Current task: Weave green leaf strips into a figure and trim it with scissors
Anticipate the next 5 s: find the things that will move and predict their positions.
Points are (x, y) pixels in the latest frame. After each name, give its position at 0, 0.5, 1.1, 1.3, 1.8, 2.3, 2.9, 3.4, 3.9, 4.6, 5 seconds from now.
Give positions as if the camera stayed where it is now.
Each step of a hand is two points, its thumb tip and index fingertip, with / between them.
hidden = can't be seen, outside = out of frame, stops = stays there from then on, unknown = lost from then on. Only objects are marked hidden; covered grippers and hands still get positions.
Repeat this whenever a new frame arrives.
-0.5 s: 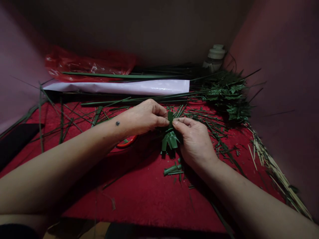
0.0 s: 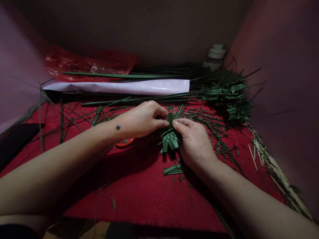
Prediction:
woven green leaf figure: (169, 135) (170, 136) (170, 137) (170, 137) (170, 138) (172, 138) (170, 140) (168, 143) (168, 145) (163, 140) (159, 142)
left hand: (168, 124)/(162, 130) (166, 125)/(161, 131) (165, 124)/(163, 130) (164, 124)/(163, 128) (164, 125)/(164, 128) (163, 126)/(162, 129) (162, 127)/(163, 130) (156, 130)/(159, 134) (160, 131)/(161, 135) (163, 131)/(162, 133) (158, 134)/(159, 137)
right hand: (173, 122)/(172, 128) (174, 122)/(170, 125) (174, 123)/(171, 126) (173, 123)/(170, 126) (173, 124)/(172, 127) (172, 123)/(172, 129) (173, 129)/(177, 132) (168, 129)/(171, 133) (168, 130)/(171, 134) (168, 126)/(170, 130) (168, 129)/(170, 133)

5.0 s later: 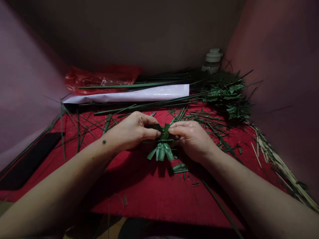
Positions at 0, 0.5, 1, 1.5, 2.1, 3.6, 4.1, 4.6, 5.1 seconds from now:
woven green leaf figure: (162, 143) (160, 144) (161, 142) (161, 143) (158, 146) (156, 145) stops
right hand: (170, 131)/(171, 134) (166, 134)/(168, 137) (165, 128)/(163, 130) (164, 131)/(166, 137) (164, 135)/(168, 141) (160, 134)/(166, 141) (161, 135)/(166, 142) (162, 135)/(167, 141) (163, 137)/(162, 142)

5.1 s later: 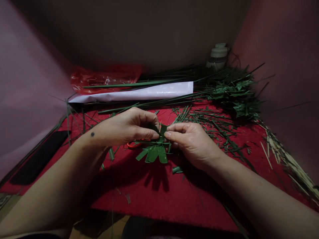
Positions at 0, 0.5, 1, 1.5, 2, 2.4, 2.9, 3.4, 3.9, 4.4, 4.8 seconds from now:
woven green leaf figure: (158, 145) (157, 145) (158, 145) (159, 144) (161, 144) (161, 144) (161, 142) (163, 142) (165, 141) (165, 142) (164, 143)
left hand: (159, 136)/(159, 137) (159, 137)/(158, 136) (159, 138)/(159, 137) (160, 137)/(159, 139) (161, 137)/(160, 140) (162, 136)/(163, 138) (157, 135)/(158, 130) (160, 136)/(158, 138) (165, 135)/(165, 134) (164, 136)/(163, 134) (162, 136)/(162, 135)
right hand: (166, 136)/(164, 140) (165, 136)/(164, 140) (165, 136)/(167, 141) (165, 136)/(163, 135) (166, 136)/(163, 133) (165, 135)/(164, 134) (168, 133)/(165, 130) (170, 132)/(169, 128) (168, 134)/(167, 127) (167, 136)/(165, 126) (168, 134)/(164, 127)

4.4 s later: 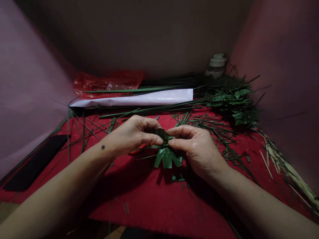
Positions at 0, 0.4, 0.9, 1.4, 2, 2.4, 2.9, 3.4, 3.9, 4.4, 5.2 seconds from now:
woven green leaf figure: (166, 149) (165, 150) (163, 152) (165, 150) (166, 150) (164, 150) (163, 152) (166, 152) (167, 147) (169, 146) (170, 140)
left hand: (165, 143)/(164, 141) (163, 143)/(163, 142) (162, 144)/(162, 143) (164, 143)/(161, 141) (163, 143)/(163, 142) (163, 143)/(163, 141) (163, 145)/(161, 144) (165, 146)/(163, 144) (166, 140)/(163, 142) (166, 142)/(165, 139) (162, 138)/(156, 140)
right hand: (169, 143)/(167, 133) (170, 141)/(165, 134) (171, 142)/(164, 136) (172, 140)/(165, 134) (171, 138)/(169, 132) (170, 138)/(170, 131) (170, 141)/(169, 134) (170, 141)/(171, 133) (170, 141)/(169, 139) (171, 138)/(171, 137) (173, 132)/(174, 131)

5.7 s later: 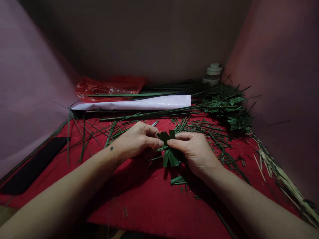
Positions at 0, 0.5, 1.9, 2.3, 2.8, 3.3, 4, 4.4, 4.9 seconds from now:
woven green leaf figure: (168, 148) (169, 148) (178, 135) (171, 143) (169, 143) (168, 144) (166, 145) (167, 145) (171, 145)
left hand: (165, 144)/(162, 147) (164, 145)/(159, 149) (176, 147)/(173, 149) (168, 133)/(166, 135) (167, 130)/(163, 134) (162, 126)/(161, 131) (158, 121)/(157, 125) (159, 118)/(158, 123) (170, 134)/(166, 136)
right hand: (168, 142)/(169, 143) (168, 141)/(170, 142) (175, 134)/(174, 129) (170, 145)/(167, 129) (168, 144)/(166, 128) (167, 147)/(164, 130) (165, 151)/(160, 133) (166, 149)/(163, 132) (173, 131)/(174, 135)

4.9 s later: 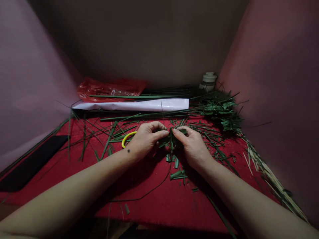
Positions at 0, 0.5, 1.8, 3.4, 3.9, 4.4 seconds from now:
left hand: (170, 132)/(167, 134) (174, 137)/(168, 137) (169, 128)/(166, 135) (52, 155)/(38, 148) (52, 155)/(37, 146) (20, 151)/(20, 147)
right hand: (173, 129)/(173, 133) (175, 128)/(175, 134) (169, 140)/(171, 128) (178, 147)/(172, 143) (178, 146)/(171, 145) (169, 142)/(165, 140)

